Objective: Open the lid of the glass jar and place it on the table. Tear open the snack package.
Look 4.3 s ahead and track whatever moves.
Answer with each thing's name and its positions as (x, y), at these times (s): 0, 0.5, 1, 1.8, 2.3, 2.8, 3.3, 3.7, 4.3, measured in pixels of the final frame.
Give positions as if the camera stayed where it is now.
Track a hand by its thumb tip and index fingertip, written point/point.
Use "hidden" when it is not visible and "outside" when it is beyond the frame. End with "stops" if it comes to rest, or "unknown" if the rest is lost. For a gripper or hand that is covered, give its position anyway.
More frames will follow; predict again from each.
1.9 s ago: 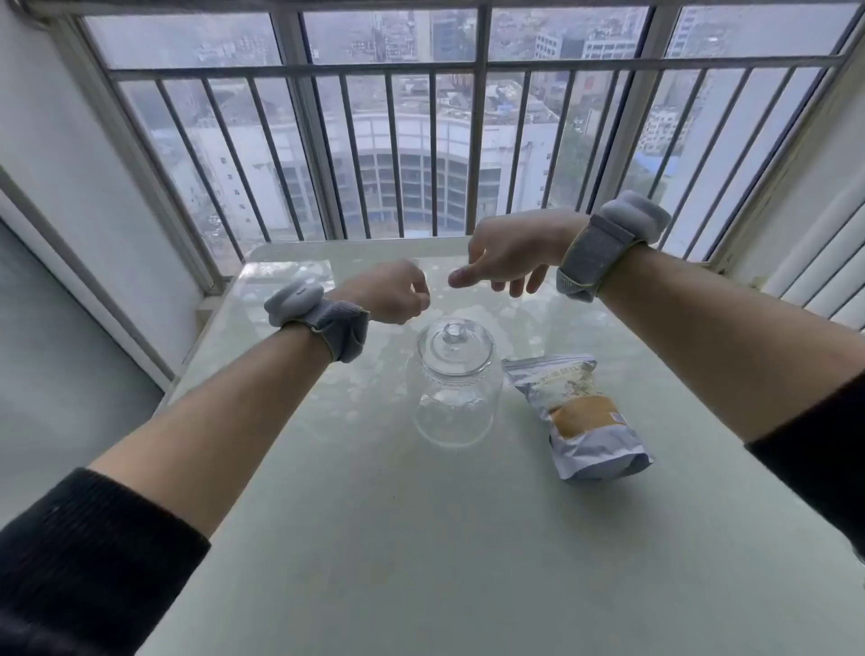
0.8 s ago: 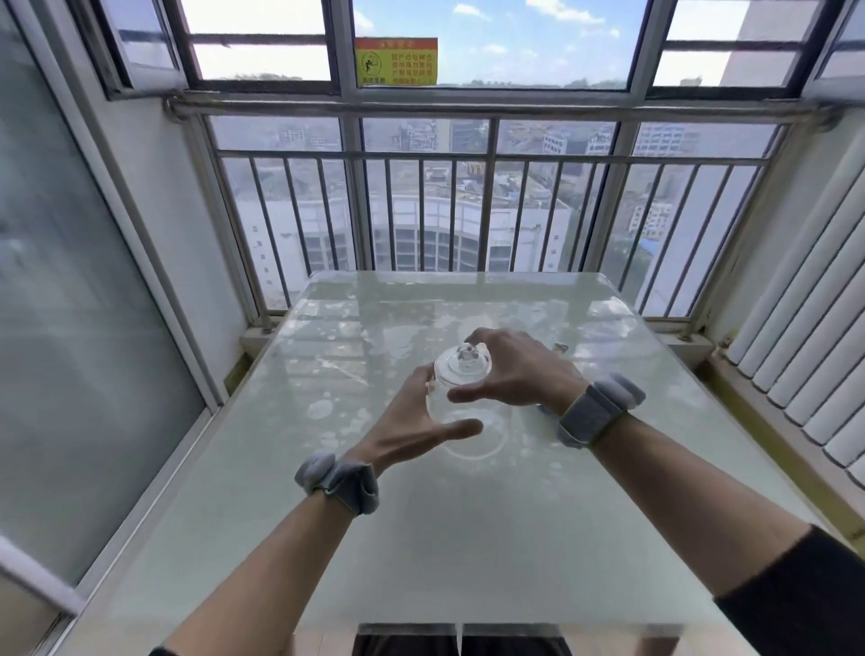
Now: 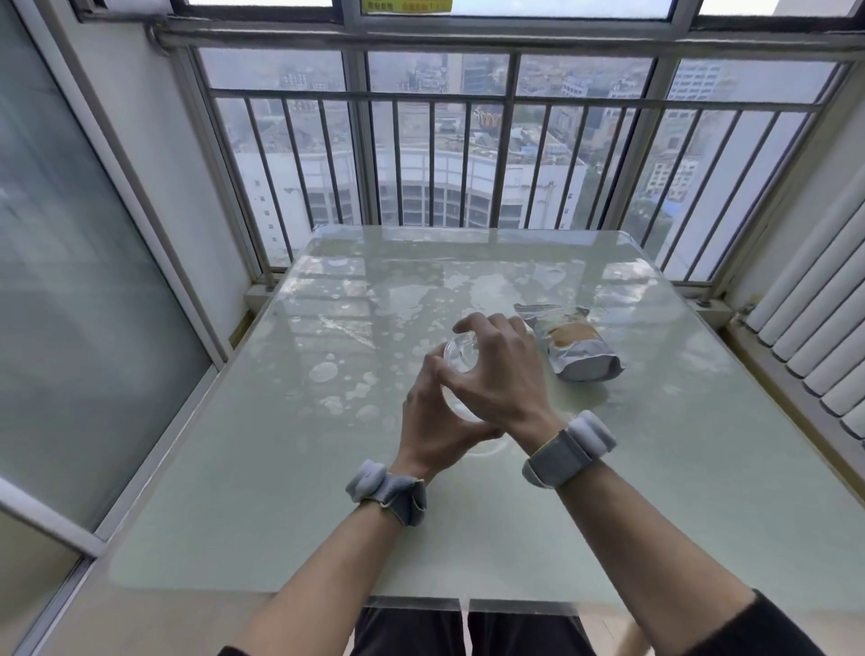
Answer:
clear glass jar lid: (464, 354) (475, 352) (479, 358) (481, 358) (480, 356) (538, 335) (543, 388) (510, 377) (498, 362)
left hand: (507, 420)/(461, 347) (514, 415)/(463, 348) (516, 417)/(467, 346) (514, 417)/(467, 348) (514, 418)/(466, 346) (508, 418)/(455, 342) (497, 414)/(438, 336) (493, 413)/(439, 339) (499, 394)/(435, 327)
right hand: (435, 362)/(456, 332) (445, 362)/(466, 325) (482, 353)/(466, 331) (466, 352)/(480, 332) (472, 348)/(478, 326) (539, 331)/(531, 306) (543, 380)/(540, 366) (512, 366)/(505, 353) (544, 350)/(564, 315)

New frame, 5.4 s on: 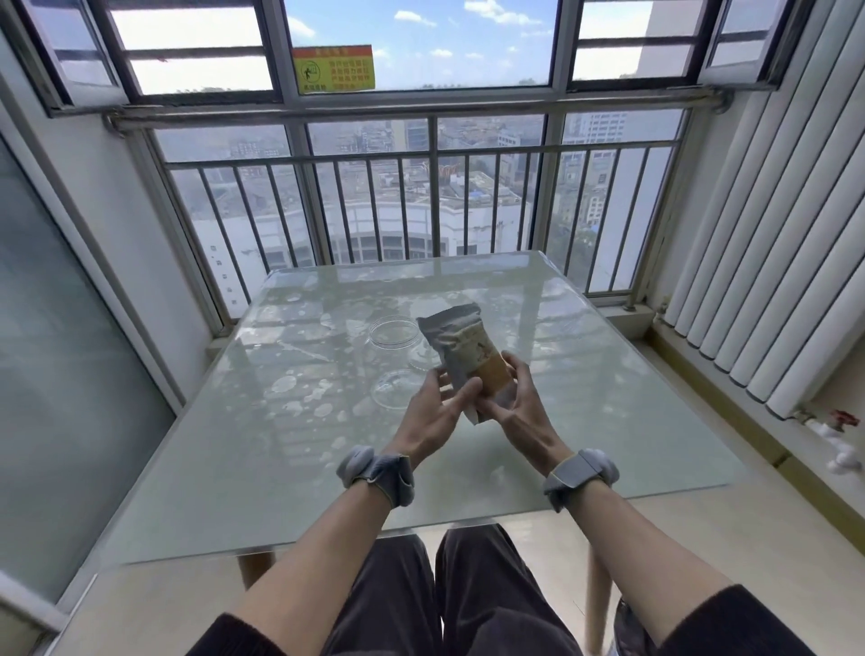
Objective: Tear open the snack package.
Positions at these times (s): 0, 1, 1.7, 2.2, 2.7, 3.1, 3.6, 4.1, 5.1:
silver and orange snack pouch: (469, 360) (449, 353) (457, 332) (464, 323) (461, 325) (451, 327) (443, 321) (445, 311) (451, 315)
left hand: (475, 381)/(455, 373) (443, 362)/(436, 342) (456, 318)/(459, 332) (466, 326)/(467, 328) (463, 334)/(467, 329) (460, 333)/(463, 330) (463, 329)/(466, 327) (465, 324)/(465, 343) (469, 322)/(467, 341)
right hand: (469, 401)/(498, 357) (471, 333)/(468, 334) (469, 319)/(465, 331) (475, 327)/(470, 332) (471, 326)/(468, 333) (467, 322)/(472, 342) (471, 322)/(474, 343) (467, 323)/(476, 348) (461, 318)/(477, 346)

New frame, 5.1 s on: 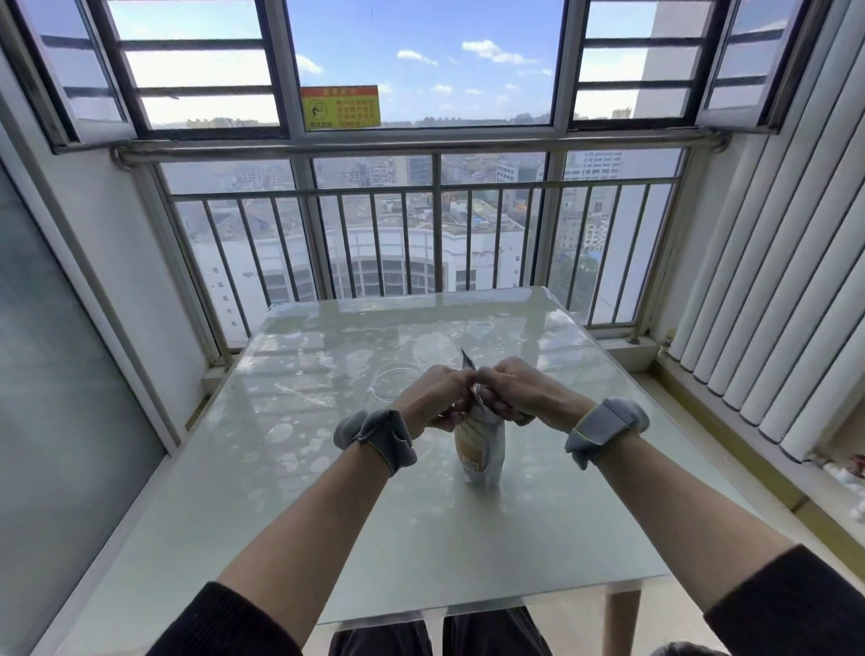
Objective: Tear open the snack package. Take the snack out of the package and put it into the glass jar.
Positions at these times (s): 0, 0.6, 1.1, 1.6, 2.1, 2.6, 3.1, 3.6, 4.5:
clear glass jar: (392, 385) (392, 385) (392, 385) (392, 385) (392, 385) (392, 385) (392, 385) (392, 419) (400, 444)
silver and orange snack pouch: (478, 431) (460, 432) (410, 450) (343, 439) (327, 427) (332, 427) (329, 410) stops
small wrapped snack: hidden hidden hidden hidden hidden hidden (354, 338) (364, 432) (364, 432)
left hand: (478, 375)/(476, 396) (452, 374)/(441, 396) (367, 392)/(353, 420) (300, 379)/(291, 409) (311, 386)/(306, 389) (360, 422)/(329, 377) (357, 414)/(329, 364) (363, 428)/(334, 369) (356, 433)/(336, 371)
right hand: (470, 371)/(487, 403) (482, 371)/(515, 386) (440, 387)/(445, 383) (368, 383)/(371, 377) (339, 379)/(346, 370) (317, 402)/(336, 400) (375, 355)/(386, 348) (388, 412)/(391, 381) (327, 381)/(335, 383)

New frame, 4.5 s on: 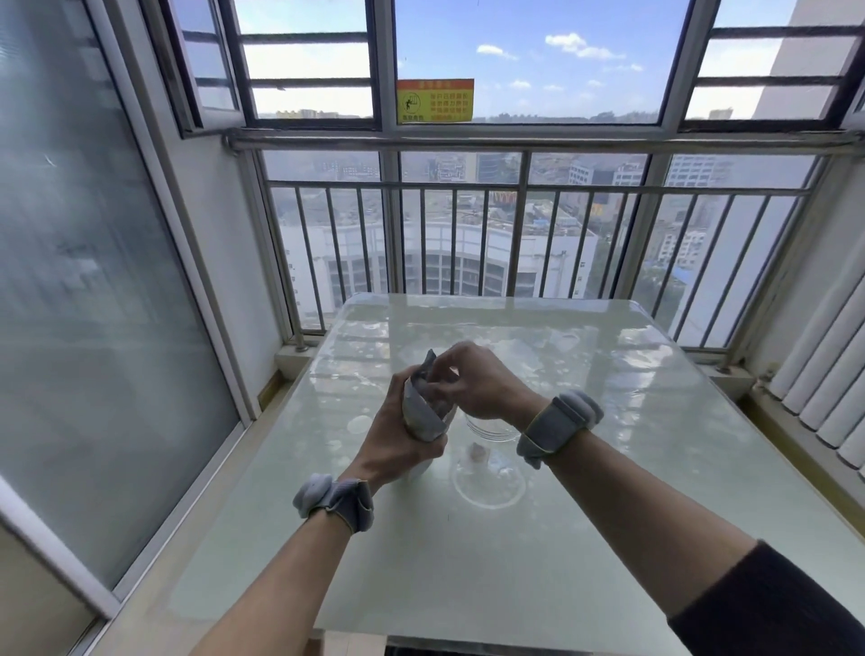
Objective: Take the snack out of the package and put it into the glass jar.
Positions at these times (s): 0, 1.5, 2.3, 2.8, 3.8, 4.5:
right hand: (423, 384)/(430, 387) (445, 369)/(450, 369) (423, 395)/(422, 396) (431, 381)/(445, 384) (448, 388)/(452, 383) (434, 382)/(444, 385)

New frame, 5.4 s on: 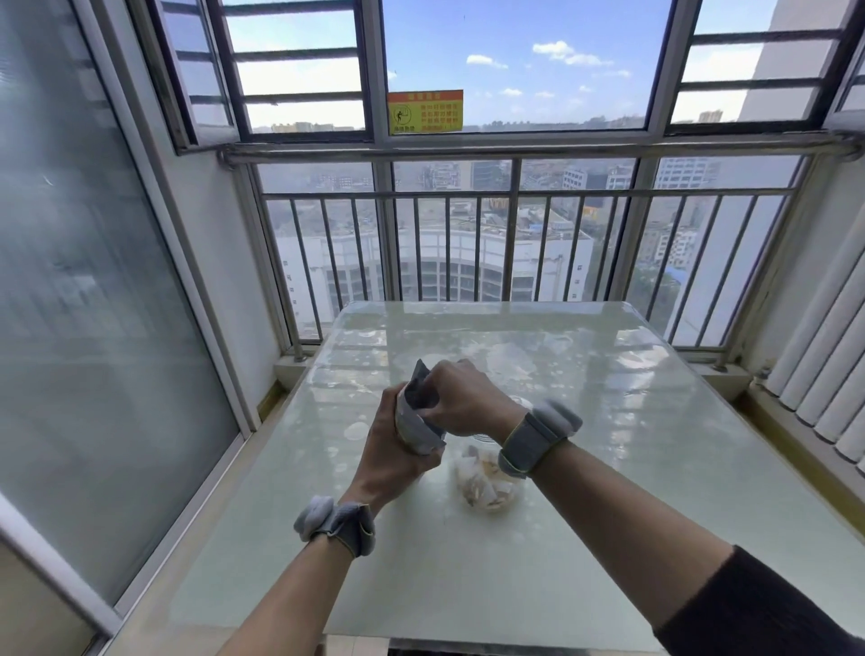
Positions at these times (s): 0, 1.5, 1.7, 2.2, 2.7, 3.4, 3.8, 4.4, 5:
silver and orange snack pouch: (418, 417) (417, 420) (419, 420) (421, 418) (417, 419) (420, 414) (413, 414) (416, 408) (407, 368)
small wrapped snack: hidden hidden hidden hidden hidden (427, 402) (479, 396) hidden hidden
left hand: (439, 447)/(420, 387) (440, 450)/(420, 390) (443, 448)/(421, 389) (442, 453)/(417, 393) (442, 448)/(418, 387) (440, 448)/(419, 384) (431, 450)/(409, 387) (436, 433)/(416, 369) (400, 404)/(382, 380)
right hand: (421, 411)/(432, 415) (430, 426)/(440, 414) (425, 417)/(445, 418) (475, 389)/(484, 381) (424, 432)/(436, 421) (431, 392)/(438, 400) (481, 387)/(483, 382) (395, 426)/(404, 403) (429, 316)/(429, 331)

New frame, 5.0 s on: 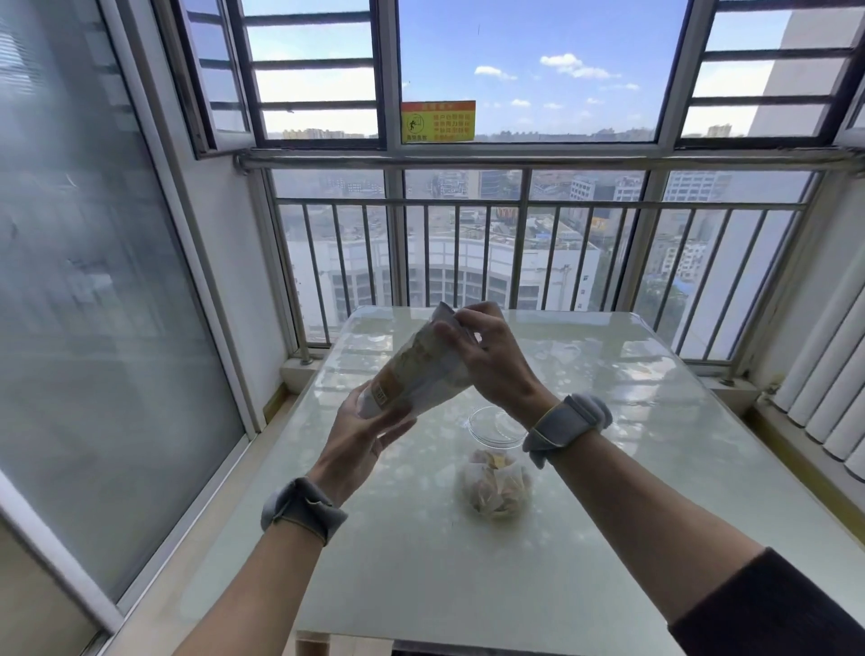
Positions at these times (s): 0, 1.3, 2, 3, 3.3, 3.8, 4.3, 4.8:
silver and orange snack pouch: (419, 372) (398, 380) (398, 390) (398, 389) (408, 389) (409, 391) (416, 389) (418, 393)
left hand: (411, 408)/(393, 384) (400, 366)/(399, 361) (402, 374)/(418, 376) (397, 371)/(413, 370) (411, 372)/(430, 368) (403, 373)/(426, 373) (418, 369)/(439, 366) (423, 374)/(443, 370)
right hand: (442, 321)/(442, 336) (466, 361)/(461, 360) (470, 375)/(474, 373) (493, 398)/(494, 398) (454, 388)/(453, 370) (486, 367)/(487, 374) (469, 384)/(465, 369) (460, 392)/(456, 388)

